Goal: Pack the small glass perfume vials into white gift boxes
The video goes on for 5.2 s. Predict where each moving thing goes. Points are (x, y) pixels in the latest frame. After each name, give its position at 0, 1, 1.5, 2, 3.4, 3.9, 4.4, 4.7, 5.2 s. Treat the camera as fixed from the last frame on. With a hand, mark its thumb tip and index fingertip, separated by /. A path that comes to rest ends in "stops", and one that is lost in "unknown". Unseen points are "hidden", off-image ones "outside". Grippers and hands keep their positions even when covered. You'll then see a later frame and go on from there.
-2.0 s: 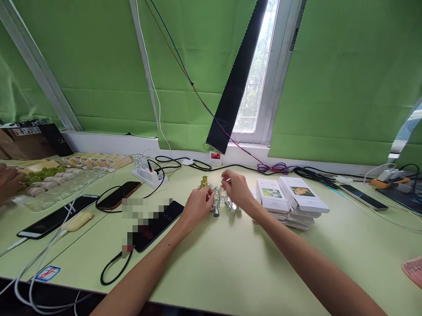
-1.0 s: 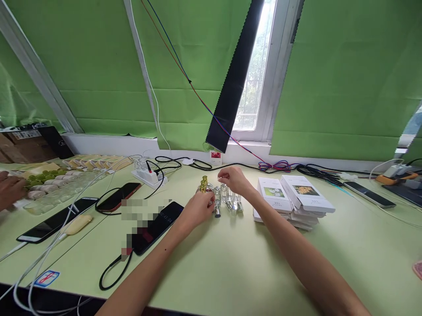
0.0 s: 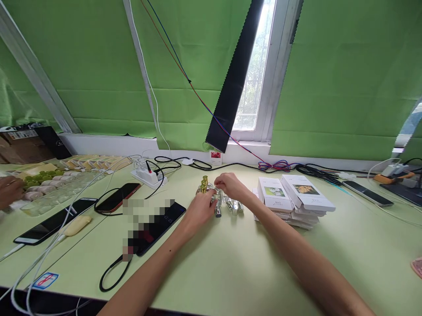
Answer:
left hand: (215, 200)/(218, 196) (220, 206)/(223, 195) (219, 207)/(223, 195) (220, 208)/(223, 195) (222, 208)/(221, 197) stops

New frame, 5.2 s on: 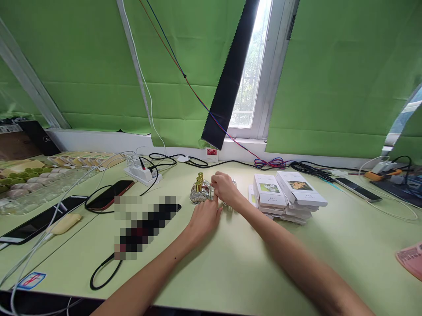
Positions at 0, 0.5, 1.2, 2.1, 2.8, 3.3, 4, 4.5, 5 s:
left hand: (219, 208)/(216, 197) (219, 208)/(217, 199) (219, 209)/(217, 199) (219, 210)/(218, 198) (219, 210)/(217, 190) stops
right hand: (215, 185)/(216, 190) (214, 184)/(216, 189) (214, 184)/(216, 189) (213, 184)/(211, 184) (218, 184)/(210, 180) (218, 183)/(210, 183) stops

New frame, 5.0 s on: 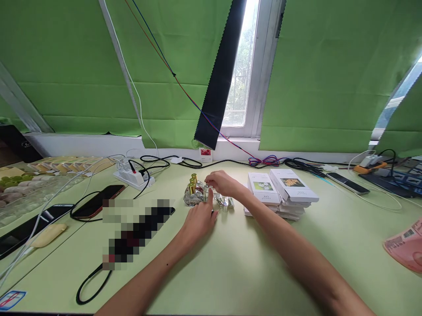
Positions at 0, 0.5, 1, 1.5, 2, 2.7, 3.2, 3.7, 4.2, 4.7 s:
left hand: (215, 211)/(211, 189) (215, 211)/(211, 189) (215, 211)/(211, 190) (215, 211)/(211, 189) (214, 211)/(211, 189) (215, 211)/(211, 190) (215, 211)/(211, 189) (215, 211)/(211, 189) (217, 209)/(216, 193) (238, 235)/(230, 243)
right hand: (211, 182)/(205, 187) (210, 182)/(205, 187) (210, 181)/(204, 185) (211, 181)/(205, 186) (211, 181)/(206, 186) (211, 181)/(205, 186) (211, 181)/(206, 187) (211, 181)/(205, 186) (211, 178)/(206, 180) (208, 195)/(207, 202)

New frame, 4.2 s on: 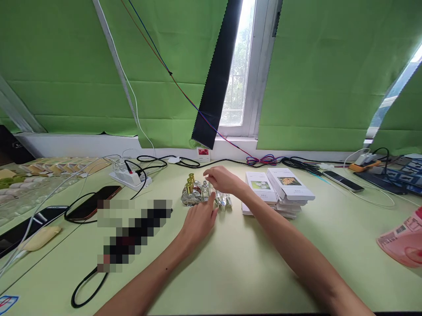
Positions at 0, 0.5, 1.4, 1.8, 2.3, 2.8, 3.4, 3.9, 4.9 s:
left hand: (214, 208)/(214, 193) (235, 234)/(228, 242) (233, 234)/(229, 242) (233, 234)/(230, 242) (233, 233)/(230, 242) (232, 233)/(229, 243) (232, 227)/(223, 237) (222, 211)/(219, 220) (210, 209)/(210, 213)
right hand: (209, 178)/(204, 180) (205, 195)/(205, 202) (209, 203)/(205, 208) (210, 202)/(206, 208) (210, 203)/(206, 209) (209, 204)/(205, 209) (210, 171)/(210, 171) (214, 169)/(210, 170) (213, 179)/(210, 180)

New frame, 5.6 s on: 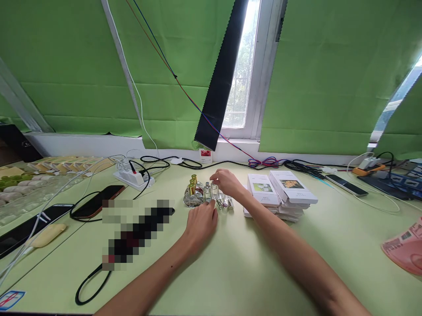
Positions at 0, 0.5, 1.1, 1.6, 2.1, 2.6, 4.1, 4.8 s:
left hand: (213, 209)/(213, 213) (213, 208)/(214, 207) (213, 208)/(213, 201) (213, 207)/(212, 198) (215, 206)/(215, 197) (215, 208)/(218, 193) stops
right hand: (214, 181)/(209, 181) (215, 181)/(211, 183) (216, 184)/(214, 188) (220, 183)/(216, 190) (217, 183)/(214, 188) stops

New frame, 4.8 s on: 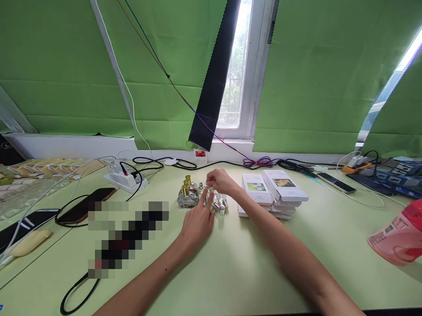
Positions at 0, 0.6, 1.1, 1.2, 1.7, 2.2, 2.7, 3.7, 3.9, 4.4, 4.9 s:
right hand: (210, 183)/(208, 188) (212, 184)/(208, 190) (211, 183)/(208, 189) (211, 183)/(208, 189) (213, 180)/(207, 184) (216, 182)/(208, 185) (209, 186)/(208, 187) (209, 187)/(207, 187) (208, 188)/(208, 186) (207, 189)/(199, 183) (207, 184)/(203, 181)

